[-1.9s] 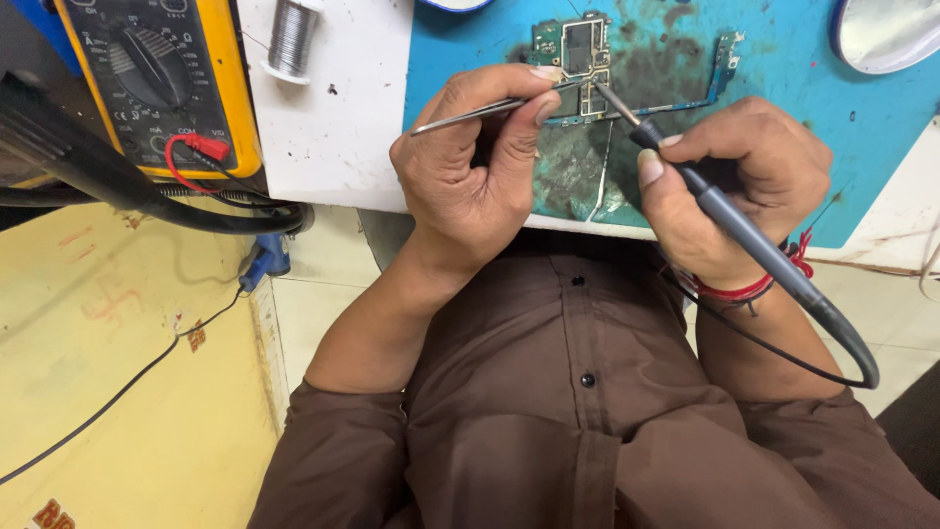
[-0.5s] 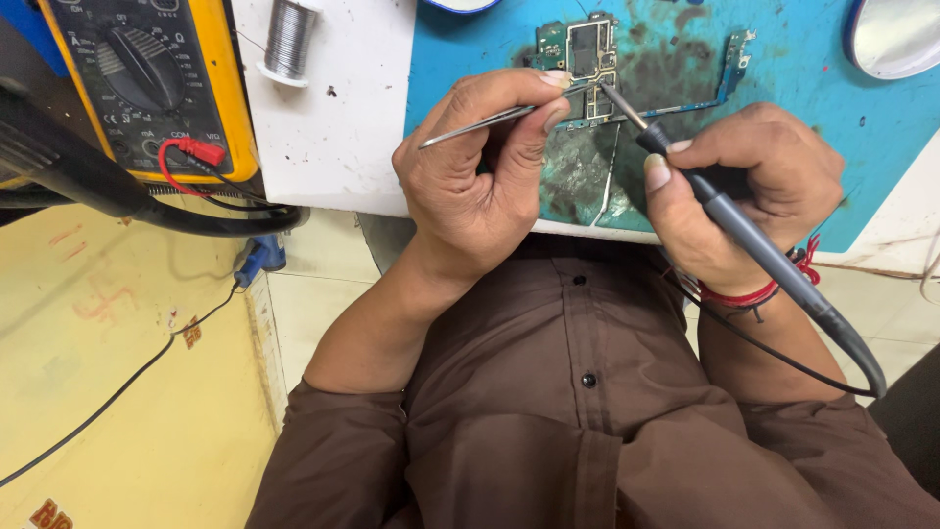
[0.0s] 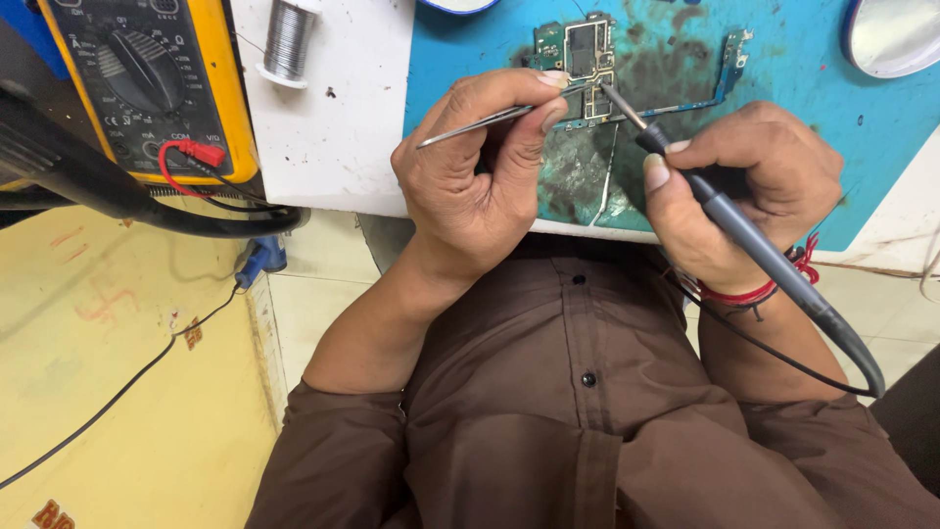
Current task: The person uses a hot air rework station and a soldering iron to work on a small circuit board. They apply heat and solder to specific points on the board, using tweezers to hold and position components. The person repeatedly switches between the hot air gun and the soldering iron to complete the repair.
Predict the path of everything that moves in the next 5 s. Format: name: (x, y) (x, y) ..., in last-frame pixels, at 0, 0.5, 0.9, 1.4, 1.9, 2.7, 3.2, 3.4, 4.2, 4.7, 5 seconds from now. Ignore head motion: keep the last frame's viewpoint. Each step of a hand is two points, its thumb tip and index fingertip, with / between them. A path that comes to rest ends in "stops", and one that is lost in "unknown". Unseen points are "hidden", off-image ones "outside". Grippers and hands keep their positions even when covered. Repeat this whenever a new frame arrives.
metal tweezers: (502, 116) (503, 117) (502, 118) (502, 117) (503, 117) (502, 117) (501, 115) (499, 117) (407, 122) (411, 137) (363, 91)
gray soldering iron: (728, 216) (728, 216) (727, 215) (727, 213) (727, 213) (726, 210) (723, 209) (729, 213) (622, 150) (648, 186) (653, 181)
small green circuit board: (593, 84) (593, 84) (593, 84) (593, 84) (593, 84) (593, 84) (593, 84) (593, 84) (592, 80) (580, 117) (581, 102)
left hand: (558, 104)/(550, 84) (557, 106)/(551, 83) (557, 105)/(549, 84) (558, 107)/(551, 82) (560, 103)/(553, 84) (562, 104)/(551, 82) (557, 103)/(549, 83) (554, 106)/(547, 87) (444, 118)/(431, 100) (446, 131)/(433, 109) (411, 85)/(396, 70)
right hand: (657, 157)/(687, 153) (658, 155)/(685, 153) (657, 155)/(687, 151) (657, 155)/(686, 155) (657, 152)/(686, 149) (657, 153)/(686, 151) (655, 153)/(684, 151) (665, 154)/(694, 147) (560, 136)/(628, 70) (596, 182)/(622, 131) (608, 173)/(638, 125)

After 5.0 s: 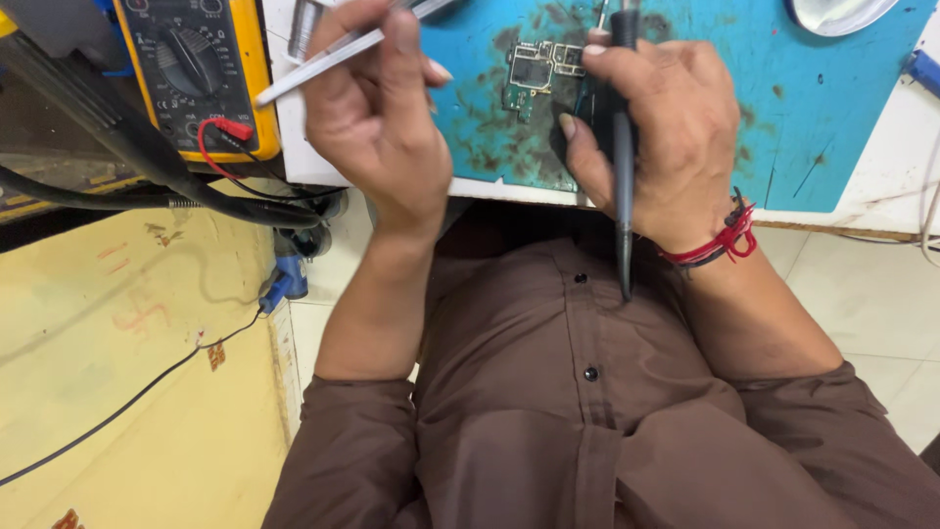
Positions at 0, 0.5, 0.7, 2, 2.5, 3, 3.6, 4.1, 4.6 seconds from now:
metal tweezers: (367, 41) (331, 12) (327, 13) (333, 8) (328, 12) (458, 59) (470, 65) stops
gray soldering iron: (623, 121) (646, 121) (646, 118) (647, 120) (669, 122) (681, 164) (683, 155) stops
left hand: (406, 35)/(395, 24) outside outside/(367, 0) outside outside (501, 54)/(494, 47) (513, 54)/(508, 49) (513, 58)/(505, 47) (510, 55)/(503, 41)
right hand: (586, 123)/(601, 63) (592, 112)/(621, 63) (592, 110)/(621, 60) (587, 110)/(621, 61) (614, 119)/(671, 39) (627, 114)/(653, 101) (619, 106)/(651, 97) (614, 106)/(646, 101) (612, 106)/(643, 100)

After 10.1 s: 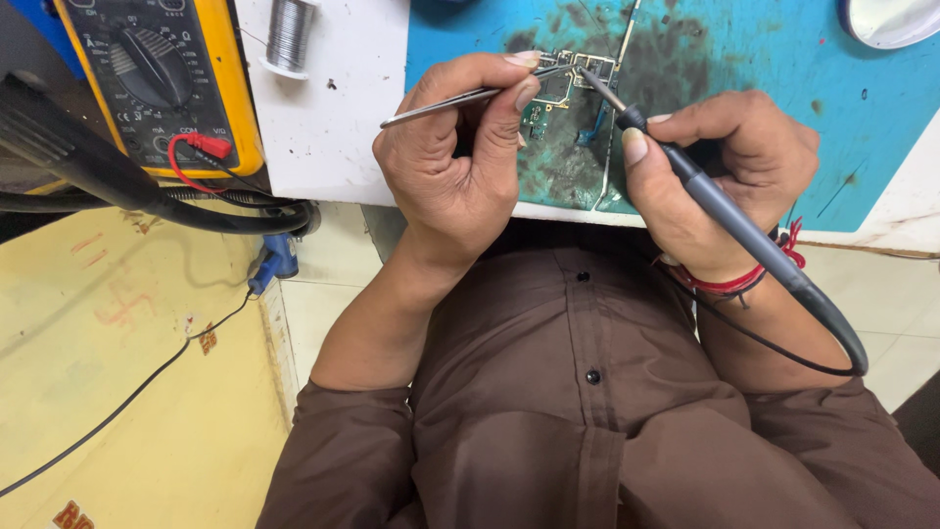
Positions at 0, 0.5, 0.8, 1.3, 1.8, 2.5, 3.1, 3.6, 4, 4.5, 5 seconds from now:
metal tweezers: (476, 96) (477, 96) (460, 95) (430, 111) (389, 133) (446, 118) (496, 82) (504, 88) stops
gray soldering iron: (707, 191) (708, 193) (746, 195) (730, 254) (634, 133) (784, 133) (772, 183) (753, 185) stops
small green circuit board: (579, 72) (579, 72) (579, 72) (579, 72) (571, 94) (602, 75) stops
left hand: (527, 85)/(521, 69) (527, 82)/(521, 71) (512, 86)/(502, 72) (485, 106)/(469, 86) (407, 130)/(394, 113) (487, 116)/(471, 102) (555, 73)/(540, 64) (566, 73)/(552, 61) stops
right hand: (637, 131)/(669, 129) (641, 134)/(671, 131) (696, 128)/(728, 123) (712, 230)/(698, 218) (661, 129)/(639, 125) (721, 111)/(753, 52) (703, 129)/(733, 129) (680, 131)/(712, 125) (677, 131)/(711, 125) (676, 131)/(707, 131) (674, 130)/(703, 131)

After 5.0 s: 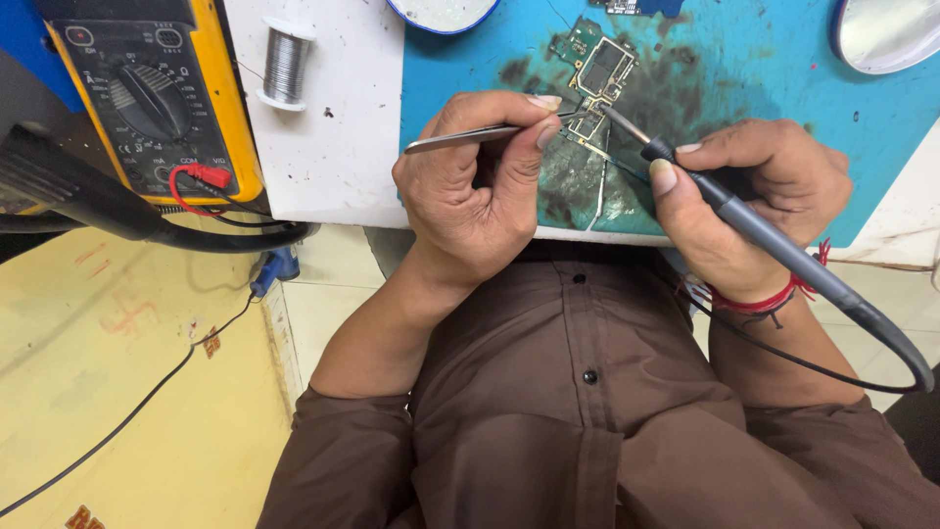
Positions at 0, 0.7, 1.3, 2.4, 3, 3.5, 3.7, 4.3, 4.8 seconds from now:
gray soldering iron: (742, 216) (741, 216) (740, 216) (741, 215) (741, 215) (742, 214) (742, 214) (740, 213) (766, 215)
right hand: (664, 160)/(692, 160) (665, 162)/(695, 155) (664, 162)/(694, 156) (663, 160)/(694, 154) (662, 158)/(694, 156) (665, 158)/(695, 151) (666, 159)/(698, 153) (665, 158)/(694, 155) (696, 156)/(726, 155)

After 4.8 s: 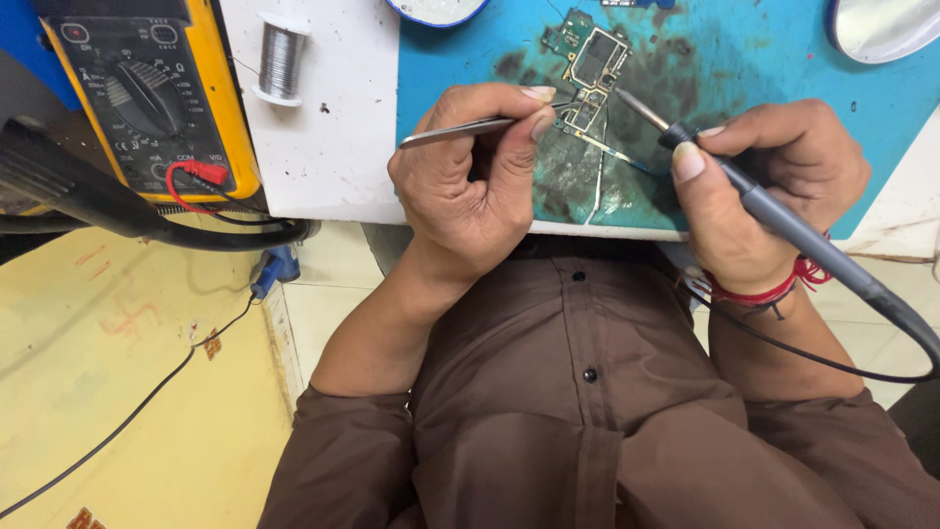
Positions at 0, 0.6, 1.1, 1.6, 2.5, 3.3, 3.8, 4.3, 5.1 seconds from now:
metal tweezers: (485, 126) (434, 135) (277, 323) (296, 337) (432, 319) (733, 266) (737, 265) (766, 186) (774, 130)
gray soldering iron: (764, 207) (756, 241) hidden hidden hidden hidden hidden hidden hidden
left hand: (543, 113)/(532, 104) (480, 136)/(462, 113) (303, 320)/(275, 292) (322, 331)/(295, 311) (488, 297)/(456, 276) unknown
right hand: (693, 149)/(723, 147) (685, 173)/(717, 173) (446, 98)/(453, 65) (370, 70)/(356, 35) (599, 136)/(591, 69) (681, 234)/(700, 217) (710, 233)/(718, 216) (702, 173)/(731, 140) (698, 116)/(719, 94)

